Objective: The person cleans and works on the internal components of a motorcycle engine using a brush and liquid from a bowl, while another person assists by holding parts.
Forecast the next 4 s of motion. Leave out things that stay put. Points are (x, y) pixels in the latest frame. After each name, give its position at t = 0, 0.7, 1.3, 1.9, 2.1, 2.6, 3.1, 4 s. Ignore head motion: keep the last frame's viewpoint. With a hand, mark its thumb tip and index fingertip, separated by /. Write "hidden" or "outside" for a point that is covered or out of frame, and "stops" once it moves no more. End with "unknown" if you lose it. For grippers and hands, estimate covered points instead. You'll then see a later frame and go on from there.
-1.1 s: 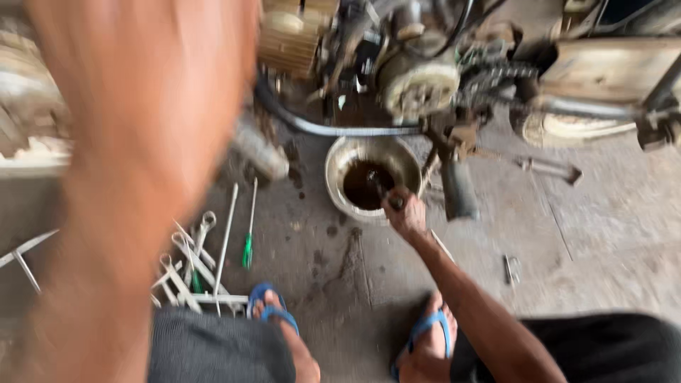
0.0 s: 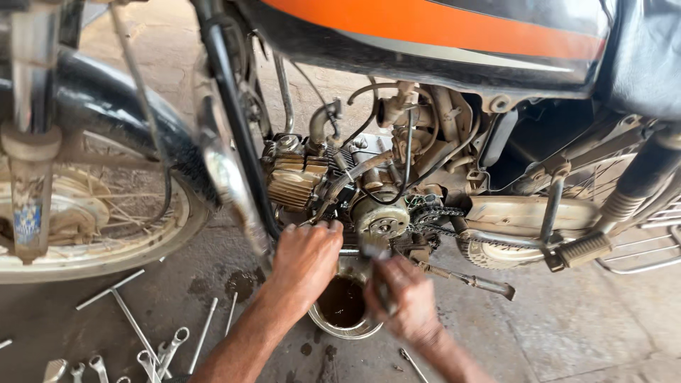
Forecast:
wooden-handled cleaning brush: (378, 266) (355, 147) (468, 194) (426, 159) (419, 150) (416, 152) (450, 149) (415, 189)
left hand: (330, 248)/(333, 233) (320, 315)/(321, 312) (335, 303)/(332, 280) (331, 289)/(332, 272) (332, 292)/(331, 276) (336, 299)/(333, 285) (336, 302)/(336, 284) (340, 300)/(341, 284)
right hand: (371, 279)/(373, 258) (361, 171)/(354, 157) (472, 196)/(466, 188) (419, 153)/(428, 142) (415, 148)/(413, 141) (433, 154)/(426, 148) (450, 151)/(448, 143) (422, 181)/(419, 181)

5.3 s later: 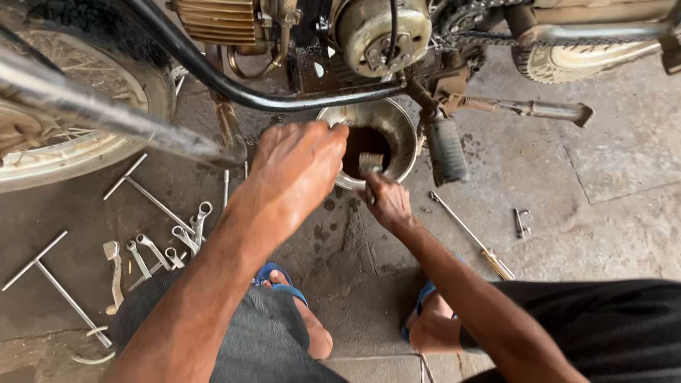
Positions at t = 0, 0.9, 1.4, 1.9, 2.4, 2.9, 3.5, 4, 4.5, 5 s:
wooden-handled cleaning brush: (371, 174) (362, 180) outside outside outside outside outside outside (426, 143) (373, 178)
left hand: (338, 154)/(337, 140) (327, 190)/(328, 173) (337, 180)/(335, 180) (347, 203)/(339, 189) (352, 220)/(343, 195) (387, 213)/(382, 188) (388, 200)/(387, 189) (382, 187)/(389, 187) (348, 165)/(347, 163) (310, 139)/(315, 139)
right hand: (359, 190)/(365, 173) (364, 202)/(359, 190) (500, 23)/outside outside outside outside outside outside (427, 138)/(422, 135) (368, 199)/(373, 185)

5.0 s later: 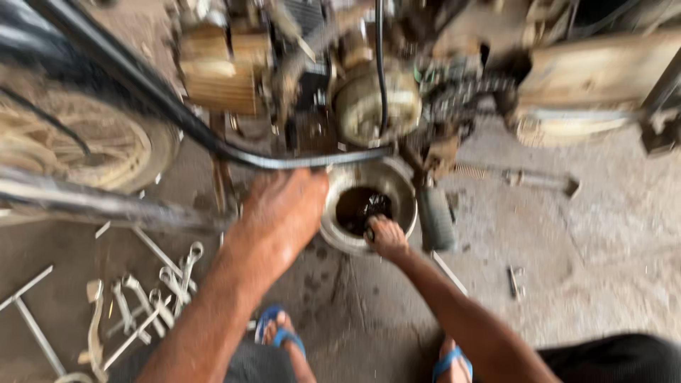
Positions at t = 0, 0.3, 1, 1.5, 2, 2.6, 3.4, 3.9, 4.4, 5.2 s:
wooden-handled cleaning brush: (373, 220) (368, 229) (439, 28) outside outside (472, 43) (474, 63) (357, 213) (363, 237) (553, 57)
left hand: (313, 192)/(317, 190) (317, 194)/(321, 194) (370, 154)/(390, 106) (353, 132)/(387, 85) (351, 140)/(377, 89) (353, 144)/(376, 94) (351, 154)/(370, 102) (352, 146)/(350, 134) (337, 183)/(338, 164) (345, 160)/(340, 142)
right hand: (368, 241)/(373, 227) (365, 234)/(366, 221) (433, 35)/(436, 19) (417, 4)/(421, 6) (463, 8)/(454, 7) (485, 58)/(476, 41) (473, 79)/(467, 63) (352, 221)/(355, 202) (360, 243)/(364, 238) (552, 84)/(543, 72)

